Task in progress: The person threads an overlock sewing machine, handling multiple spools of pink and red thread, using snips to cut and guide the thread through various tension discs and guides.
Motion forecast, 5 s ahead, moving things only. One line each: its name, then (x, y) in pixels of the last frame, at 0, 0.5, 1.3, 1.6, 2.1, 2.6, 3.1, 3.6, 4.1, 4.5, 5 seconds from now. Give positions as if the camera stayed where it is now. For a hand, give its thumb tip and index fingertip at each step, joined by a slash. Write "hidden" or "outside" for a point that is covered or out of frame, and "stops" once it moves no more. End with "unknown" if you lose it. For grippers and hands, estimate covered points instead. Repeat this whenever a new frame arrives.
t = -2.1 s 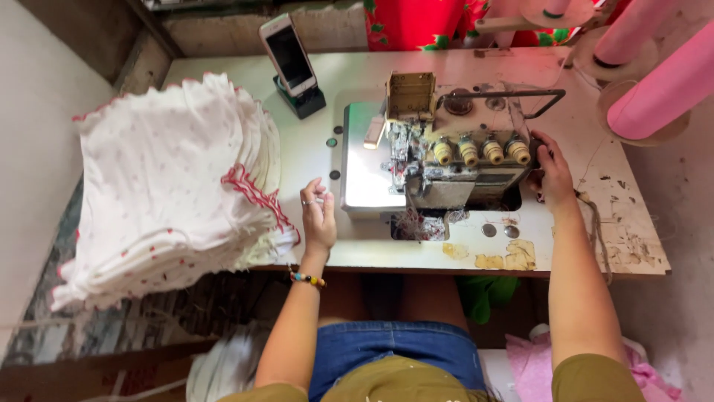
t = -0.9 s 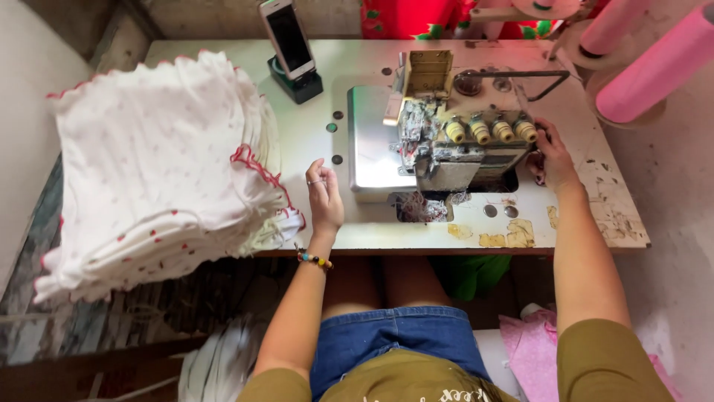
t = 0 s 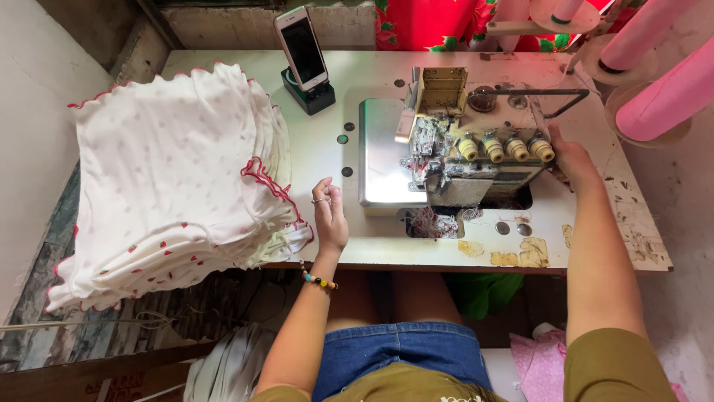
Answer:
pink-handled thread snips: (561, 179) (563, 179) (452, 82) (407, 42) (407, 58) (573, 52) (481, 227) (451, 180) (443, 164) (437, 171) (434, 191)
metal presser foot arm: (416, 162) (416, 162) hidden hidden (407, 154) (368, 135) stops
left hand: (332, 192)/(330, 180) (332, 192)/(331, 181) (417, 147)/(413, 148) (419, 149)/(412, 147) (398, 151)/(395, 144) (413, 168)/(414, 156) (411, 162)/(409, 167) (416, 161)/(416, 153) (424, 161)/(420, 154) (418, 157)/(416, 160) (417, 162)/(414, 165)
right hand: (552, 120)/(552, 159) (541, 131)/(554, 161) (428, 41)/(439, 44) (405, 77)/(410, 77) (402, 92)/(404, 90) (522, 23)/(549, 86) (464, 231)/(479, 229) (445, 192)/(453, 170) (440, 172)/(447, 164) (435, 178)/(441, 167) (433, 192)/(437, 180)

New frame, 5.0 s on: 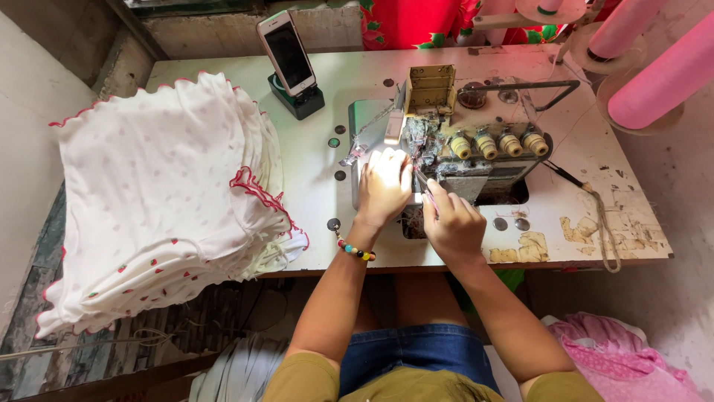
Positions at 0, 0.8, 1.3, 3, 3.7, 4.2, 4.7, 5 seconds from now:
pink-handled thread snips: (428, 194) (503, 241) (508, 243) (508, 243) (503, 235) (419, 240) (416, 239) (412, 236)
thin pink thread strand: hidden (428, 182) (398, 239) (399, 189) (403, 224) (409, 220) (400, 222) (400, 220)
left hand: (410, 164)/(407, 168) (419, 200)/(421, 201) (360, 278)/(354, 288) (225, 342)/(219, 337) (392, 243)/(398, 255) stops
right hand: (427, 195)/(430, 182) (497, 244)/(505, 232) (414, 237)/(406, 232) (402, 188)/(398, 184) (500, 240)/(517, 229) (412, 243)/(420, 237) (408, 241)/(419, 239) (404, 238)/(414, 236)

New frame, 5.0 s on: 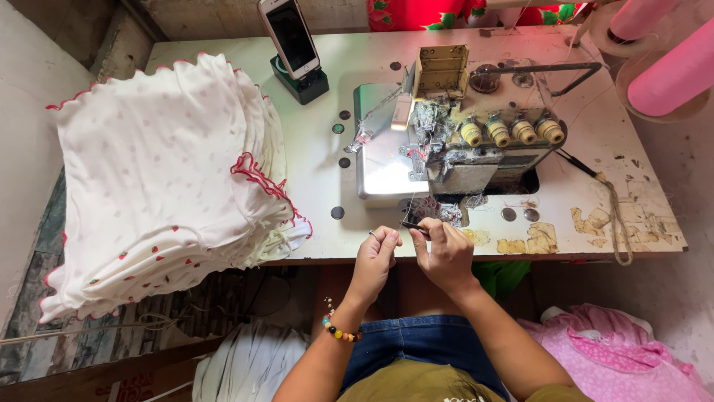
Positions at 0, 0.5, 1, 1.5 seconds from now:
pink-handled thread snips: (419, 229) (413, 271) (459, 198) (459, 232)
thin pink thread strand: (407, 212) (413, 217) (431, 197) (437, 203)
left hand: (395, 231)/(401, 245) (407, 233)/(412, 249) (446, 236)/(439, 210) (438, 247)/(436, 239)
right hand: (411, 231)/(422, 229) (392, 289)/(395, 280) (451, 203)/(455, 187) (459, 238)/(454, 223)

